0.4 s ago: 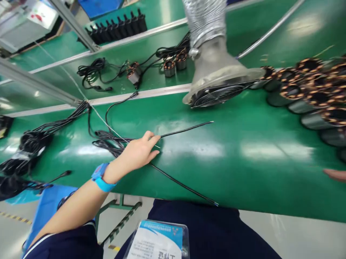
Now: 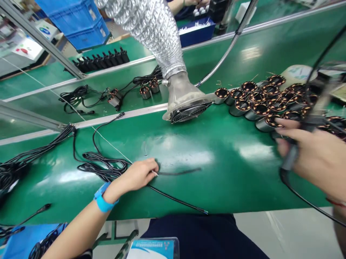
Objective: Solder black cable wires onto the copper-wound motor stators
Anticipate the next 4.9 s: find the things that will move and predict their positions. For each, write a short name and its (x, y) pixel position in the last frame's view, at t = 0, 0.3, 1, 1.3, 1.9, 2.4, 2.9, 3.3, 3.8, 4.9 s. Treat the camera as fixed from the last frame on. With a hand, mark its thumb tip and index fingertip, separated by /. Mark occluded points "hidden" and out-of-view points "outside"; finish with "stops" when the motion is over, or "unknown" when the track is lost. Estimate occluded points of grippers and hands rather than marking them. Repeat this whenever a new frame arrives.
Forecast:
soldering iron: (304, 129) (245, 109) (213, 156) (213, 155) (213, 154) (213, 155) (215, 154) (217, 153) (237, 150) (232, 158)
copper-wound motor stator: hidden (238, 110) (198, 157) (199, 157) (200, 157) (200, 157) (202, 157) (203, 155) (209, 147) (209, 147)
black power cable: (108, 163) (105, 163) (111, 161) (111, 161) (111, 161) (111, 161) (111, 161) (111, 161) (115, 162) (118, 162)
left hand: (154, 172)/(155, 173) (159, 192)/(161, 189) (180, 146)/(180, 150) (186, 148)/(184, 146) (190, 146)/(185, 151) (189, 150)/(187, 152) (196, 155)/(191, 161) (196, 165)/(193, 170) (197, 175)/(197, 176) (208, 160)/(205, 155)
right hand: (274, 141)/(269, 136) (239, 113)/(235, 112) (199, 166)/(201, 152) (197, 162)/(198, 152) (198, 163)/(197, 148) (198, 164)/(198, 148) (201, 163)/(199, 147) (201, 162)/(201, 145) (219, 154)/(225, 137) (210, 162)/(217, 146)

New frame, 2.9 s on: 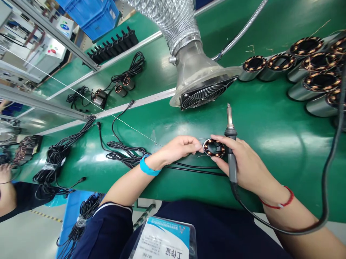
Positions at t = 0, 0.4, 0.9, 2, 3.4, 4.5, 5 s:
soldering iron: (231, 146) (234, 145) (264, 143) (253, 153) (253, 160) stops
copper-wound motor stator: (214, 149) (216, 147) (224, 138) stops
thin silver solder wire: (95, 104) (95, 104) (95, 104) (95, 104) (121, 120) (123, 119) (126, 122)
left hand: (206, 146)/(201, 152) (206, 157)/(203, 162) (208, 168)/(208, 168) (219, 152)/(217, 147) (207, 142)/(205, 147) stops
right hand: (213, 155)/(211, 137) (214, 154)/(214, 135) (238, 146)/(247, 126) (222, 155)/(233, 137) (250, 162)/(245, 152) (255, 163)/(247, 154) (255, 164)/(247, 154)

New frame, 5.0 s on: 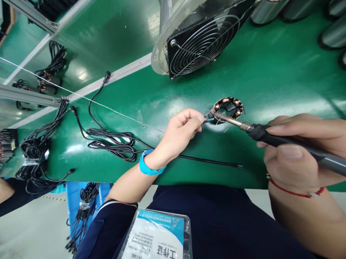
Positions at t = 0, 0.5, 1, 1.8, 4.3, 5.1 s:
soldering iron: (273, 138) (309, 109) (254, 110) (247, 113) hidden (258, 127)
black power cable: (110, 135) (108, 135) (104, 136) (101, 139) (112, 138) (108, 137)
thin silver solder wire: (89, 99) (82, 95) (71, 90) (77, 65) (98, 93) (88, 89)
left hand: (202, 117)/(201, 123) (203, 116)/(201, 122) (203, 116)/(201, 121) (202, 123)/(202, 129) (204, 123)/(206, 125) (207, 122)/(207, 126)

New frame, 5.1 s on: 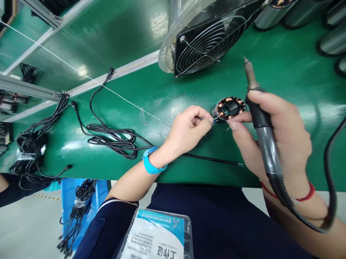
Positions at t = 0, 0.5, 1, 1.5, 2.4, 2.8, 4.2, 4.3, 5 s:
soldering iron: (262, 124) (248, 124) (257, 124) (255, 124) (288, 136) hidden (261, 133) (255, 134) (240, 122)
copper-wound motor stator: (229, 109) (226, 108) (225, 109) (224, 110) (228, 114) (228, 114) (228, 114) (225, 113) (227, 119)
thin silver solder wire: (95, 81) (106, 68) (109, 66) (105, 68) (110, 72) (110, 75) (109, 74) (108, 73) (86, 93)
left hand: (210, 120)/(210, 123) (216, 121)/(216, 125) (207, 125)/(208, 131) (202, 123)/(204, 127) (204, 124)/(208, 128) (202, 125)/(206, 128) (204, 124)/(207, 127) (203, 124)/(207, 127) (203, 117)/(199, 125)
right hand: (227, 124)/(242, 91) (219, 125)/(231, 93) (229, 125)/(234, 95) (230, 126)/(224, 105) (253, 132)/(280, 100) unknown

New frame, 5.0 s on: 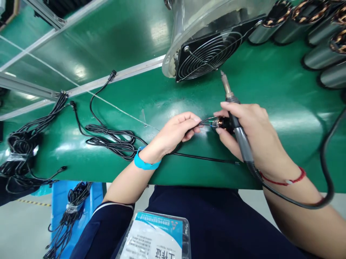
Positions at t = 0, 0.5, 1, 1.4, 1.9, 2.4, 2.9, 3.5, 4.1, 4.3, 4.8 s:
soldering iron: (237, 126) (242, 127) (244, 129) (251, 124) (252, 128) outside outside (242, 121) (234, 126) (234, 125) (232, 128)
copper-wound motor stator: (225, 123) (226, 128) (228, 128) (218, 123) (173, 97) stops
copper-wound motor stator: hidden hidden hidden hidden hidden outside outside (209, 121) (213, 128) (214, 128) (216, 130)
thin silver solder wire: (92, 94) (93, 91) (92, 91) (72, 74) stops
left hand: (203, 120)/(199, 128) (214, 123)/(208, 128) (215, 120)/(213, 135) (199, 109)/(202, 119) (152, 112)/(155, 112) (190, 131)/(184, 138) (208, 155)/(200, 160) (183, 115)/(183, 115) (198, 127)/(194, 132) (199, 132)/(199, 138) (206, 126)/(209, 127)
right hand: (216, 130)/(216, 106) (218, 134)/(223, 109) (220, 130)/(221, 108) (225, 123)/(238, 97) (230, 122)/(234, 99) outside outside (208, 133)/(221, 112) (207, 138)/(215, 114) stops

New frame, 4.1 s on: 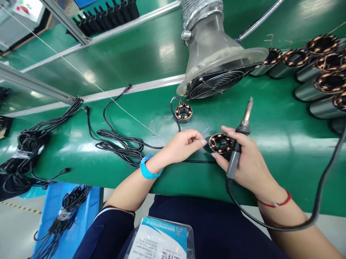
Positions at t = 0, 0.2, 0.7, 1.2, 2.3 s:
left hand: (206, 141)/(202, 146) (206, 146)/(207, 152) (213, 142)/(215, 142) (203, 143)/(203, 145) (214, 147)/(208, 152)

